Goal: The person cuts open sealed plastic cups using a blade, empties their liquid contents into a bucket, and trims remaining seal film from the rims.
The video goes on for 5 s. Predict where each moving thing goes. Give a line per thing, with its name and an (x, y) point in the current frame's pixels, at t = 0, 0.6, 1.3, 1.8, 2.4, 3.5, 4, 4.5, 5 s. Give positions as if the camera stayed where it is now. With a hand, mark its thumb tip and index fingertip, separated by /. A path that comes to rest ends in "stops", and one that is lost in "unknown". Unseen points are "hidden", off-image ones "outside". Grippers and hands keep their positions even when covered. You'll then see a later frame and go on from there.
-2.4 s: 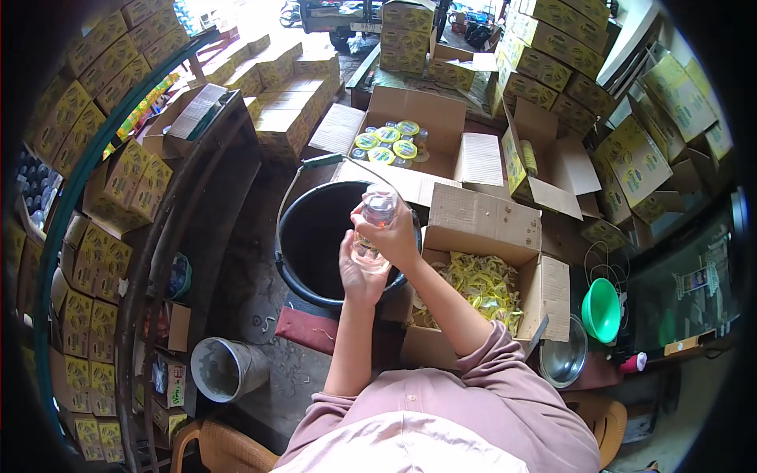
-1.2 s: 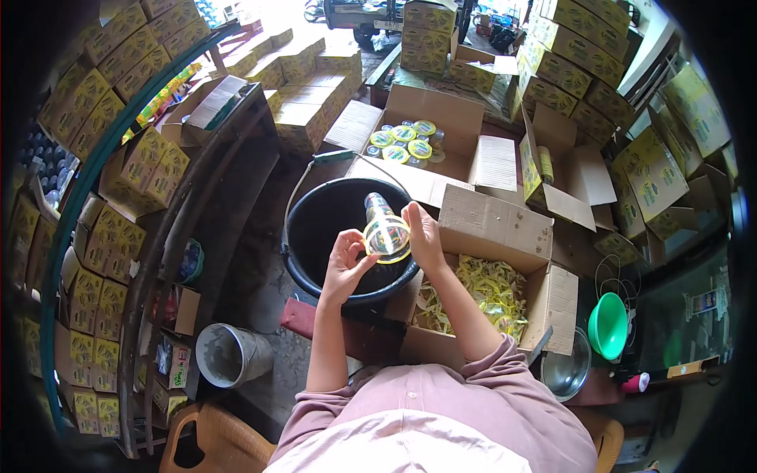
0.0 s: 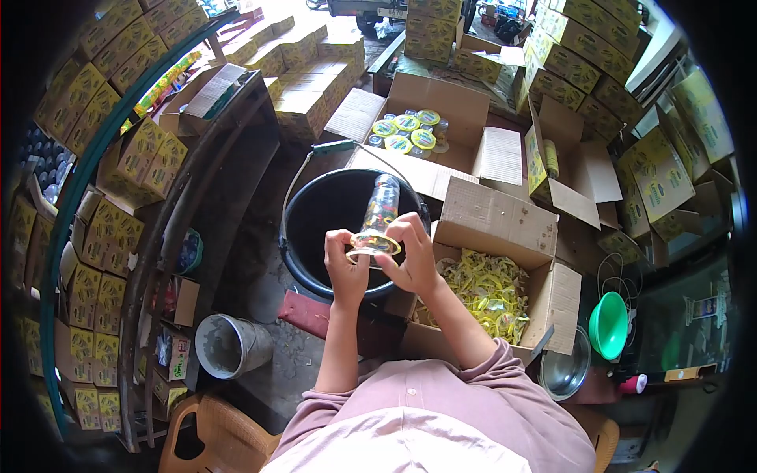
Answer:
stack of empty clear plastic cups: (380, 216) (370, 216) (369, 218) (384, 225) (355, 231) (394, 225) (381, 233) (375, 231) (373, 231)
left hand: (362, 246)/(351, 238) (358, 240)/(348, 251) (357, 239)/(347, 260) (341, 213)/(354, 197) (338, 206)/(332, 207) (383, 225)/(367, 202) (380, 236)/(363, 208) (380, 230)/(361, 204) (386, 232)/(363, 206)
right hand: (370, 257)/(392, 233) (386, 244)/(389, 240) (381, 245)/(392, 247) (411, 233)/(424, 235) (373, 261)/(393, 218) (457, 230)/(443, 213) (397, 245)/(403, 208) (382, 248)/(388, 207) (402, 234)/(409, 206)

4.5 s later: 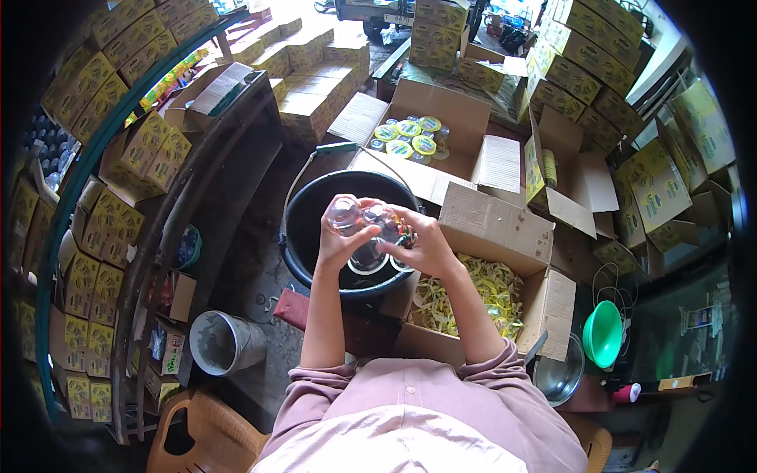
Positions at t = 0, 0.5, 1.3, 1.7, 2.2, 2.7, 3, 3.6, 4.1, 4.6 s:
stack of empty clear plastic cups: (374, 229) (372, 229) (381, 233) (384, 234) (385, 215) (379, 230) (388, 232) (395, 230) (403, 234) (407, 227)
left hand: (378, 229)/(361, 203) (384, 231)/(364, 205) (404, 244)/(379, 203) (403, 243)/(381, 197) (346, 197)/(337, 175) (355, 202)/(352, 199) (380, 212)/(370, 203) (393, 212)/(381, 205) (445, 253)/(423, 217) (445, 251)/(434, 222)
right hand: (380, 246)/(387, 207) (400, 234)/(408, 206) (382, 242)/(376, 209) (387, 233)/(382, 201) (427, 235)/(444, 200) (393, 270)/(425, 209) (438, 245)/(440, 211) (443, 240)/(449, 204) (459, 292)/(479, 229) (465, 301)/(481, 226)

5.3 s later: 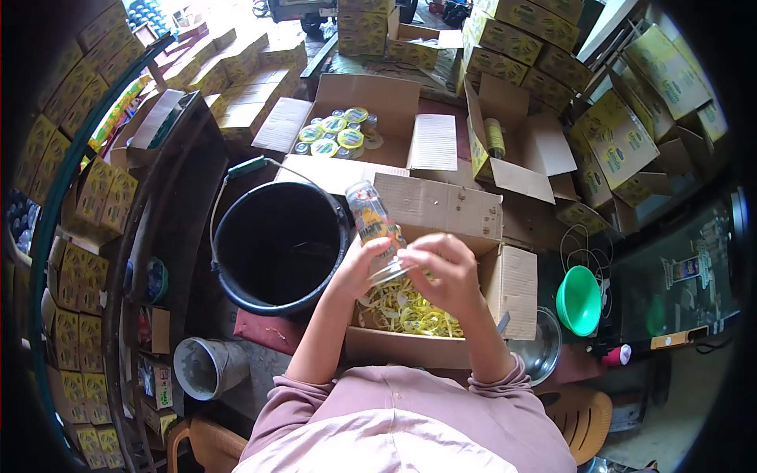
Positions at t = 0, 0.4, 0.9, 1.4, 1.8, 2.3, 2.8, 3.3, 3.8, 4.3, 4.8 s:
stack of empty clear plastic cups: (375, 229) (394, 215) (456, 163) (470, 175) (464, 188) (461, 181) (459, 187) stops
left hand: (382, 240)/(389, 220) (386, 201)/(392, 192) (433, 231)/(398, 168) (301, 223)/(269, 201) (303, 224)/(278, 202) (301, 223)/(279, 203) (306, 227)/(284, 204) (307, 230)/(285, 206) (309, 230)/(288, 207) (310, 232)/(293, 211) (309, 233)/(295, 214)
right hand: (410, 265)/(404, 251) (410, 274)/(417, 230) (460, 177)/(473, 157) (466, 171)/(473, 162) (465, 184)/(471, 176) (463, 180)/(472, 173) (463, 181)/(468, 178) (466, 181)/(468, 180) (469, 182)/(469, 176) (465, 186)/(465, 174) (465, 184)/(469, 170)

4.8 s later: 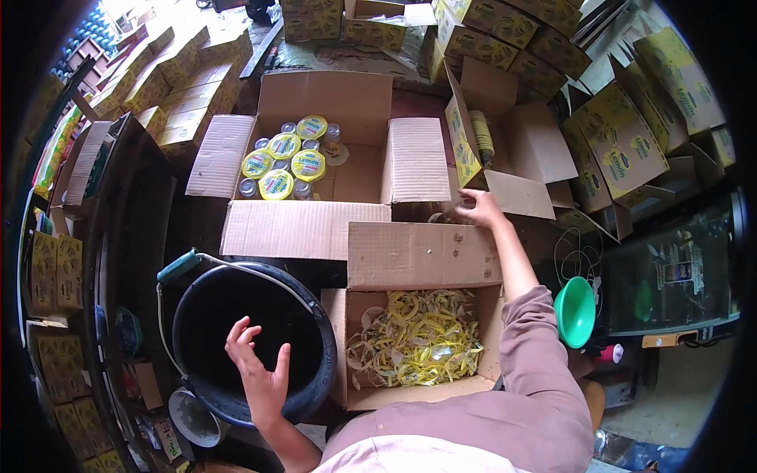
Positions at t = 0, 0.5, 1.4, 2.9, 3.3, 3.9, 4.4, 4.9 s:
plastic cup with yellow lemon seal: (309, 166) (309, 166) (387, 185) (227, 360) (247, 370) (253, 384) stops
flat metal blade: hidden hidden hidden (502, 378) (466, 382) (250, 412) (245, 400) (245, 397)
left hand: (283, 348)/(259, 331) (285, 349)/(262, 332) (291, 351)/(267, 340) (234, 373)/(221, 341) (270, 382)/(253, 359) (276, 393)/(251, 375) stops
right hand: (457, 209)/(461, 190) (353, 164)/(340, 140) (400, 197)/(411, 151) (497, 387)/(506, 378) (453, 398)/(461, 382) (285, 422)/(260, 416) (285, 414)/(258, 408) (288, 410)/(258, 404)

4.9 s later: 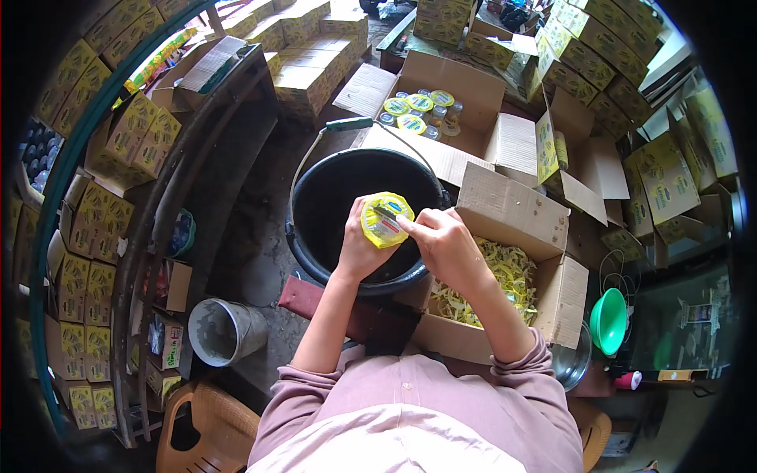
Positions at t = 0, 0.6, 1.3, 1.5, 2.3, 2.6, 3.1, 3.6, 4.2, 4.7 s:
plastic cup with yellow lemon seal: (386, 221) (371, 213) (376, 214) (376, 214) (377, 215) (376, 213) (358, 212) (337, 225) (343, 230) (342, 231)
flat metal blade: (389, 215) (430, 210) (384, 202) (381, 203) (381, 214) (382, 217) (448, 223) (469, 257) stops
left hand: (405, 233)/(392, 207) (391, 223)/(371, 195) (399, 225)/(357, 197) (399, 224)/(358, 197) (400, 224)/(359, 198) (399, 223)/(359, 196) (378, 220)/(355, 185) (356, 228)/(363, 197) (358, 239)/(367, 218) (359, 243)/(366, 220)
right hand: (422, 240)/(401, 223) (460, 232)/(444, 215) (407, 229)/(395, 208) (403, 227)/(388, 208) (404, 236)/(389, 217) (410, 237)/(395, 223) (465, 247)/(461, 228) (473, 276)/(476, 258) stops

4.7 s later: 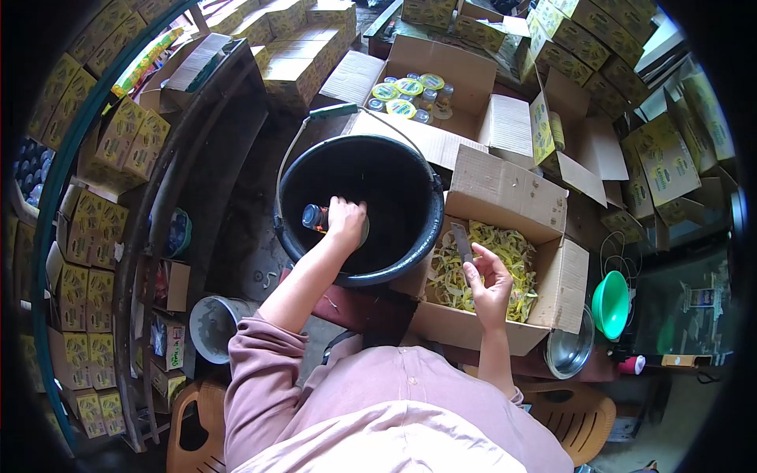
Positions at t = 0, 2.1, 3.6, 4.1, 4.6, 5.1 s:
plastic cup with yellow lemon seal: (334, 221) (333, 221) (340, 247) (341, 237) (377, 208) (375, 211)
flat metal blade: (462, 244) (456, 244) (466, 243) (467, 241) (464, 219) (397, 209)
left hand: (351, 232)/(357, 209) (350, 231)/(354, 211) (350, 267)/(335, 246) (351, 258)/(336, 240) (387, 225)/(376, 184) (395, 226)/(362, 190)
right hand: (464, 266)/(472, 246) (458, 265)/(465, 246) (468, 266)/(475, 246) (470, 263)/(477, 243) (465, 240)/(473, 218) (428, 218)/(417, 209)

